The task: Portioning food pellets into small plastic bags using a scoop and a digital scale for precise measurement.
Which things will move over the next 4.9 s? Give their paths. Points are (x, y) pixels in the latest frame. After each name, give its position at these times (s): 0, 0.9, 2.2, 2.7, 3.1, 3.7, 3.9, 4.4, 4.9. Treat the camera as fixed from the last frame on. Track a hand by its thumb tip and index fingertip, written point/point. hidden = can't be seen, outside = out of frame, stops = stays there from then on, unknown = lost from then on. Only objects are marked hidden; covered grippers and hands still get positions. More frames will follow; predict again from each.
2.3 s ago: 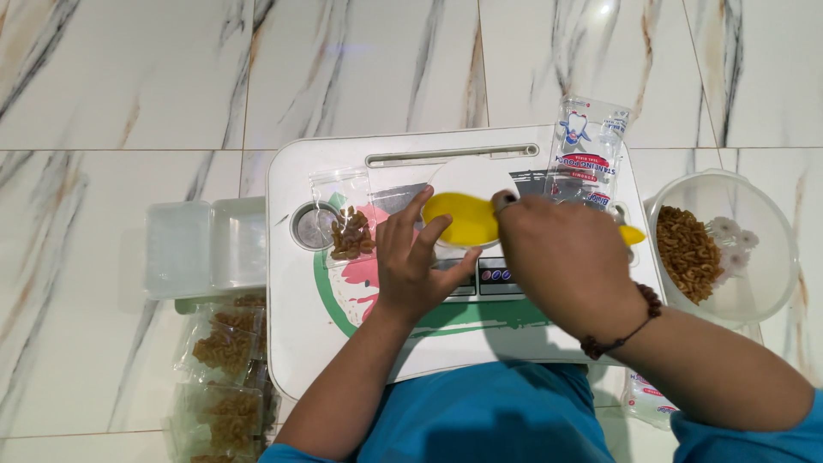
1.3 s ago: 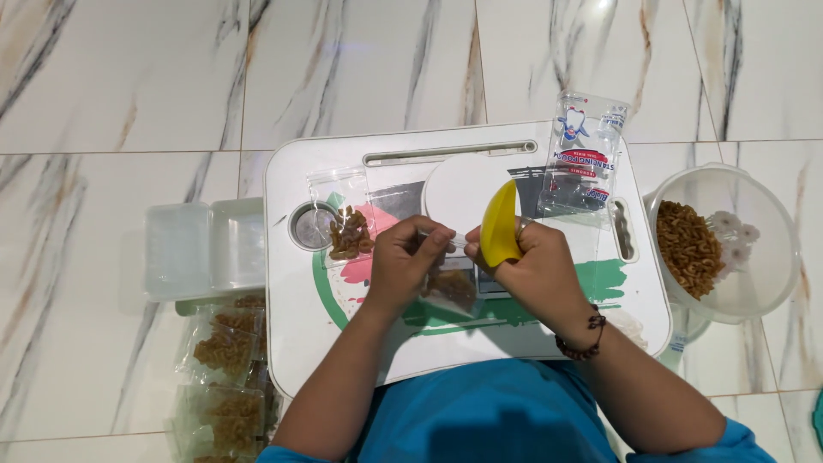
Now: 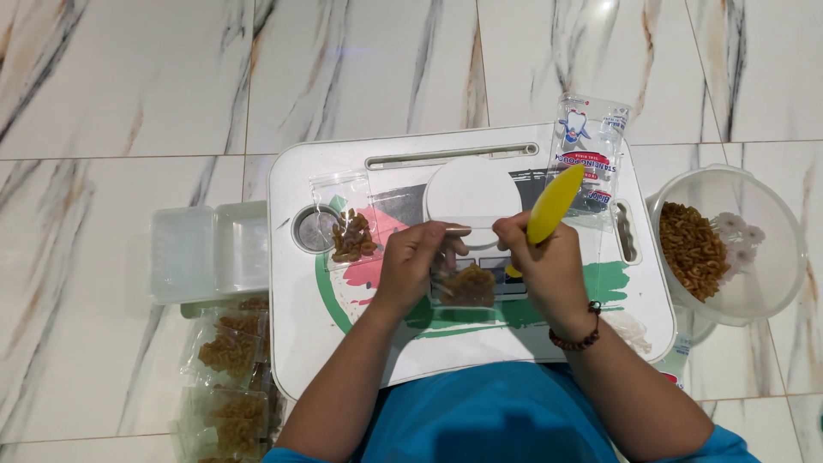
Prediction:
yellow plastic scoop: (553, 206) (560, 194) (526, 208) (565, 181) (623, 171) (508, 207) (505, 216) (535, 228) (555, 337)
small clear pellet bag: (467, 277) (471, 258) (465, 230) (483, 209) (483, 209) (465, 217) (454, 218) (359, 203) (361, 210)
left hand: (439, 223)/(464, 231) (466, 236)/(466, 229) (456, 223)/(450, 200) (381, 213)/(412, 212) (365, 212)/(396, 213) (437, 216)/(427, 204) (462, 226)/(432, 185) (356, 213)/(329, 188) (357, 202)/(334, 180)
right hand: (499, 220)/(497, 234) (513, 207)/(504, 203) (486, 231)/(486, 221) (536, 197)/(539, 189) (582, 187)/(584, 177) (494, 231)/(514, 229) (481, 239)/(501, 234) (520, 244)/(530, 236) (572, 343)/(564, 303)

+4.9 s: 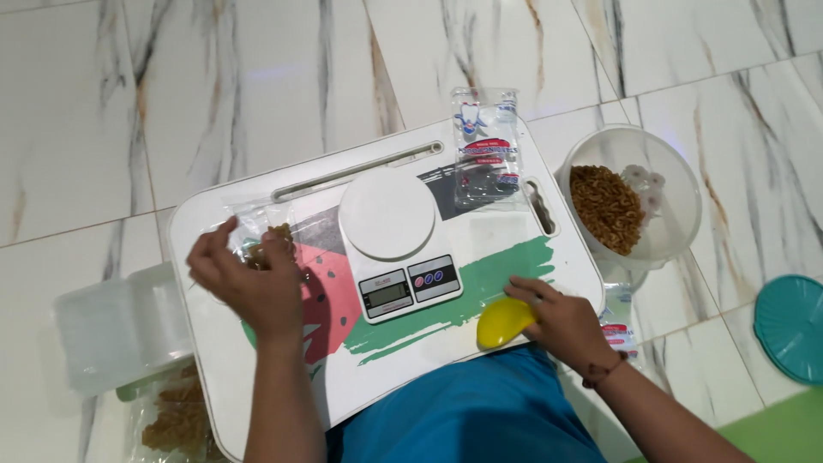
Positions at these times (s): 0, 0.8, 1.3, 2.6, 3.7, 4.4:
yellow plastic scoop: (504, 322) (440, 335) (454, 300) (450, 282) (429, 258) (618, 164)
small clear pellet bag: hidden (400, 292) (388, 274) (394, 267) (403, 273) (332, 283)
left hand: (270, 236)/(236, 219) (429, 323)/(414, 302) (417, 317)/(414, 303) (440, 303)/(382, 257) (443, 287)/(406, 236) (355, 308)/(316, 250)
right hand: (521, 323)/(505, 286) (413, 326)/(412, 289) (411, 322)/(408, 286) (420, 273)/(421, 266) (421, 292)/(426, 269) (643, 176)/(647, 167)

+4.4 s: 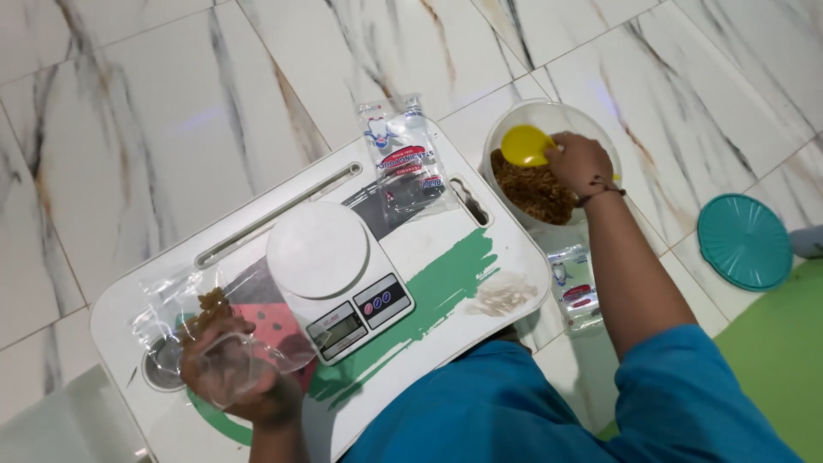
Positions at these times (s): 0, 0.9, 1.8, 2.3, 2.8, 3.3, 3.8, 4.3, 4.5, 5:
yellow plastic scoop: (527, 147) (533, 191) (530, 167) (344, 242) (265, 284) (287, 351) (365, 207) (414, 186) (461, 161) (481, 160)
small clear pellet bag: (244, 364) (256, 360) (281, 339) (302, 301) (281, 312) (270, 322) (301, 291) (320, 253) stops
left hand: (269, 387)/(225, 330) (300, 350)/(227, 330) (329, 317)/(256, 303) (337, 301)/(253, 289) (317, 300)/(234, 297) (309, 314)/(236, 294) (321, 320)/(214, 285) (166, 356)/(179, 316) (136, 370)/(167, 331) (139, 378)/(170, 335)
right hand: (551, 153)/(555, 143) (554, 193)/(565, 199) (557, 171)/(563, 163) (373, 225)/(373, 214) (309, 268)/(312, 260) (301, 370)/(278, 317) (340, 256)/(342, 246) (390, 211)/(410, 198) (433, 184)/(441, 176) (453, 183)/(458, 176)

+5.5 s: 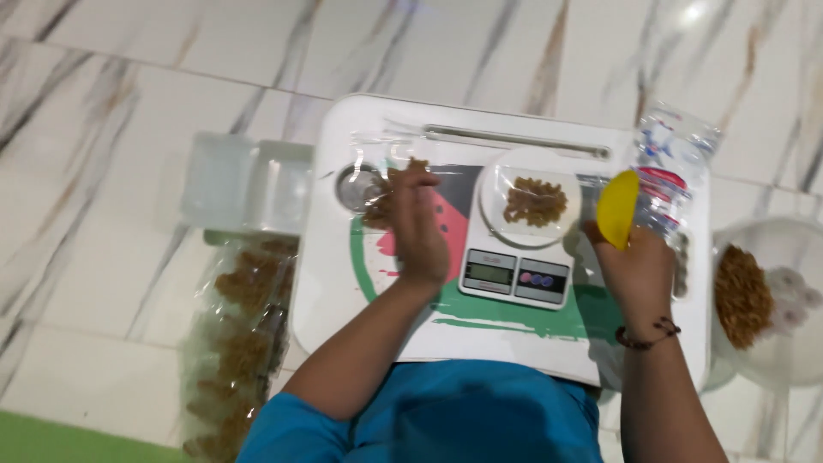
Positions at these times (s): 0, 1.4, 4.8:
yellow plastic scoop: (617, 210) (573, 216) (672, 276)
small clear pellet bag: (535, 202) (472, 268) hidden
left hand: (424, 191)/(441, 183) (490, 215)/(485, 250) (378, 225)/(377, 229)
right hand: (585, 227)/(611, 253) (583, 250)/(611, 216) (630, 398)/(667, 392)

